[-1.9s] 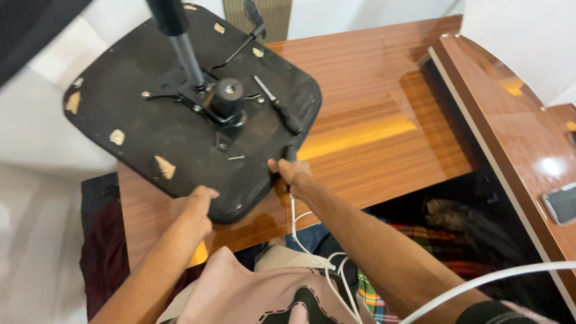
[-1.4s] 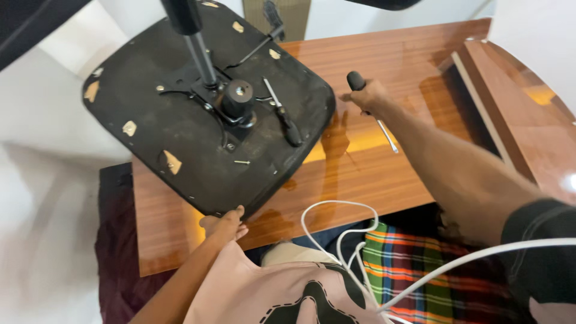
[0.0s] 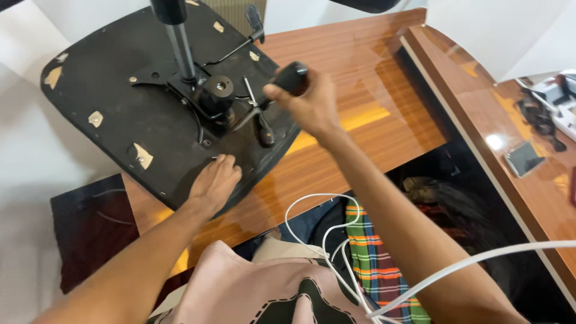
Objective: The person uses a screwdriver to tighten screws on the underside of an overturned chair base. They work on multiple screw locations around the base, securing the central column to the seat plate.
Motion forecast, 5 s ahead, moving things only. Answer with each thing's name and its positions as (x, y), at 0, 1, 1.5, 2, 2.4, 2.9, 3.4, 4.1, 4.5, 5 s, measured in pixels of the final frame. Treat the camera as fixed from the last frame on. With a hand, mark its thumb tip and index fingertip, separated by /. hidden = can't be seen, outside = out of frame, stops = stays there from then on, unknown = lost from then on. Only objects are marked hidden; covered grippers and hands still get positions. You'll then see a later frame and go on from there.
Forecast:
large black-handled screwdriver: (273, 95) (216, 131) (234, 113) (237, 114) (240, 115) (242, 113) (269, 122) (225, 123) (223, 125) (206, 125)
small silver screw: (217, 157) hidden hidden hidden hidden (200, 155) (214, 154) (220, 153) (218, 151) hidden
left hand: (228, 178)/(233, 173) (211, 183)/(217, 174) (209, 184)/(219, 170) (200, 180)/(207, 172) (194, 176)/(200, 170) (202, 155)/(202, 150) (213, 156)/(214, 152) (224, 154)/(218, 149) (224, 154)/(218, 150) (224, 154)/(217, 154)
right hand: (266, 91)/(278, 81) (205, 135)/(219, 117) (224, 115)/(241, 102) (230, 112)/(243, 108) (232, 111)/(246, 107) (236, 116)/(251, 103) (264, 124)/(278, 108) (218, 128)/(227, 99) (214, 129)/(227, 102) (198, 124)/(214, 109)

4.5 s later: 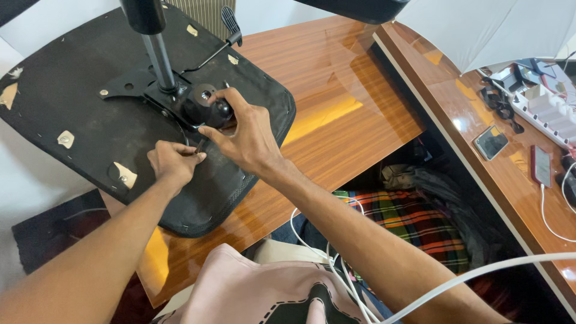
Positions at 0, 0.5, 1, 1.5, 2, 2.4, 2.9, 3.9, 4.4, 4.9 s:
large black-handled screwdriver: (212, 124) (193, 125) (182, 126) (184, 137) (185, 139) (186, 140) (186, 142) (202, 132) (187, 146) (181, 134)
left hand: (202, 155)/(194, 152) (202, 155)/(194, 156) (195, 152)/(191, 155) (193, 158)/(189, 159) (210, 155)/(195, 150) (206, 155)/(191, 144) (191, 157)/(188, 160) (193, 159)/(186, 157) (191, 157)/(185, 166) (199, 154)/(189, 149)
right hand: (202, 129)/(214, 99) (184, 124)/(200, 108) (169, 138)/(176, 114) (189, 150)/(183, 134) (184, 146)/(187, 139) (181, 155)/(188, 153) (183, 142)/(194, 134) (209, 133)/(204, 122) (187, 155)/(194, 149) (145, 146)/(145, 144)

